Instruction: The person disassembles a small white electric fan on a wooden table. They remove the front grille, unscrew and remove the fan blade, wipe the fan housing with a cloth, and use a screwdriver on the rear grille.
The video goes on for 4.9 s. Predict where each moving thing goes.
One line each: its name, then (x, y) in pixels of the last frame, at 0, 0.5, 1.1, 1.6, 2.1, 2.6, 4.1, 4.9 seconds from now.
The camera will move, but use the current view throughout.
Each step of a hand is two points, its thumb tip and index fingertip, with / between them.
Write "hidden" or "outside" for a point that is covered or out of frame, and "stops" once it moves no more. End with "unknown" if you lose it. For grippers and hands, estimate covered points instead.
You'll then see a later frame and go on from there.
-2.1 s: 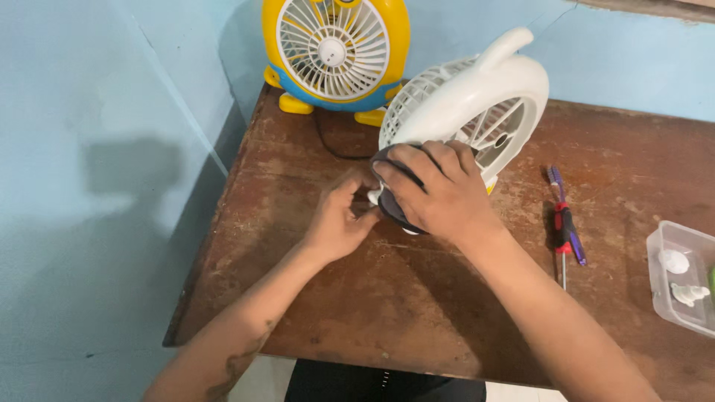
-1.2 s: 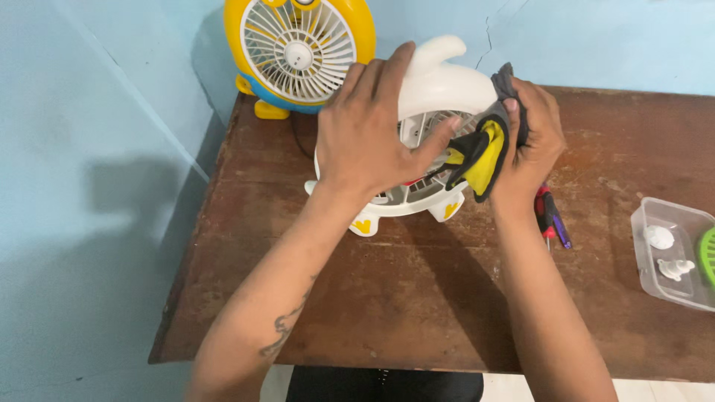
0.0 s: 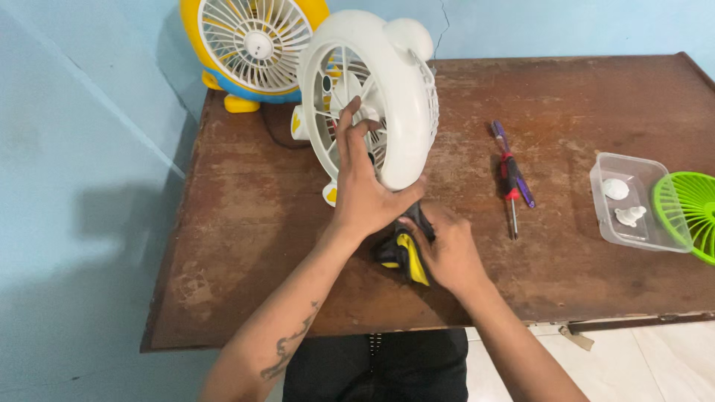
small white electric fan: (369, 107) (398, 111) (395, 100) (381, 92) (363, 82) (357, 82) (357, 85) (358, 88)
gray and yellow cloth: (407, 248) (470, 124) (456, 101) stops
red and black screwdriver: (511, 188) (511, 188) (512, 185) (474, 105) (439, 117) (412, 127) (406, 139) (404, 134)
left hand: (420, 175)/(375, 124) (385, 175)/(368, 113) (361, 157)/(341, 92) (353, 139)/(330, 68) (354, 144)/(333, 75) (340, 126)/(308, 69) (344, 133)/(321, 74) (332, 128)/(324, 80)
right hand: (403, 221)/(412, 209) (507, 117)/(526, 111) (500, 185)/(530, 176) (480, 107)/(518, 72) (455, 117)/(483, 112) (418, 137)/(434, 127) (433, 133)/(421, 142) (424, 143)/(425, 129)

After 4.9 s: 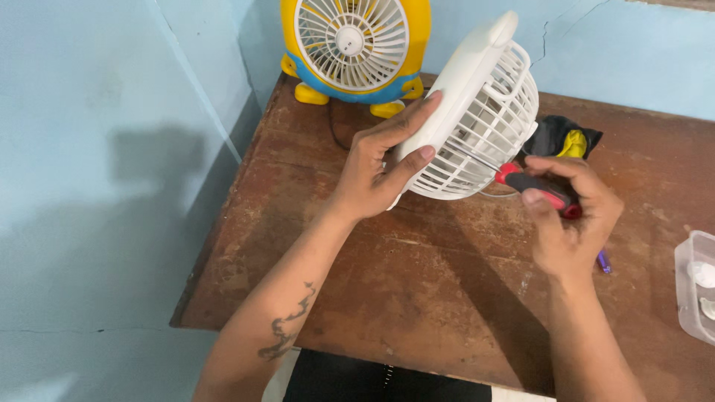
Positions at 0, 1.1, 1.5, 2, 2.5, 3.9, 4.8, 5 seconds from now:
red and black screwdriver: (517, 179) (505, 179) (490, 189) (492, 196) (490, 194) (473, 216) (476, 207) (481, 198)
left hand: (431, 152)/(435, 100) (427, 144)/(427, 93) (417, 140)/(418, 89) (425, 150)/(432, 103) (420, 146)/(426, 100) (432, 154)/(436, 105) (425, 144)/(431, 97) (422, 140)/(429, 94)
right hand: (529, 189)/(531, 174) (520, 179)/(513, 181) (487, 198)/(506, 185) (501, 200)/(485, 200) (484, 199)/(502, 179) (479, 215)/(469, 210) (479, 208)/(465, 207) (470, 206)/(482, 187)

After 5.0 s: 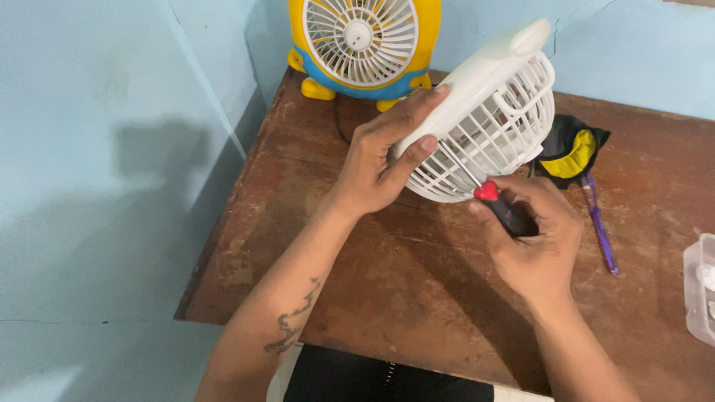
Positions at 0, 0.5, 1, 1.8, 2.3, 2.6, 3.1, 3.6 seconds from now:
red and black screwdriver: (492, 199) (501, 199) (498, 198) (492, 202) (510, 194) (499, 195) (506, 198) (491, 190)
left hand: (434, 139)/(441, 91) (439, 144)/(445, 100) (435, 141)/(439, 98) (431, 139)/(438, 92) (435, 140)/(439, 95) (433, 139)/(438, 91) (430, 135)/(434, 94) (421, 128)/(426, 82)
right hand: (480, 206)/(493, 187) (510, 209)/(514, 202) (512, 206)/(503, 192) (511, 216)/(499, 199) (504, 203)/(518, 186) (538, 207)/(505, 196) (503, 207)/(515, 194) (497, 204)/(503, 186)

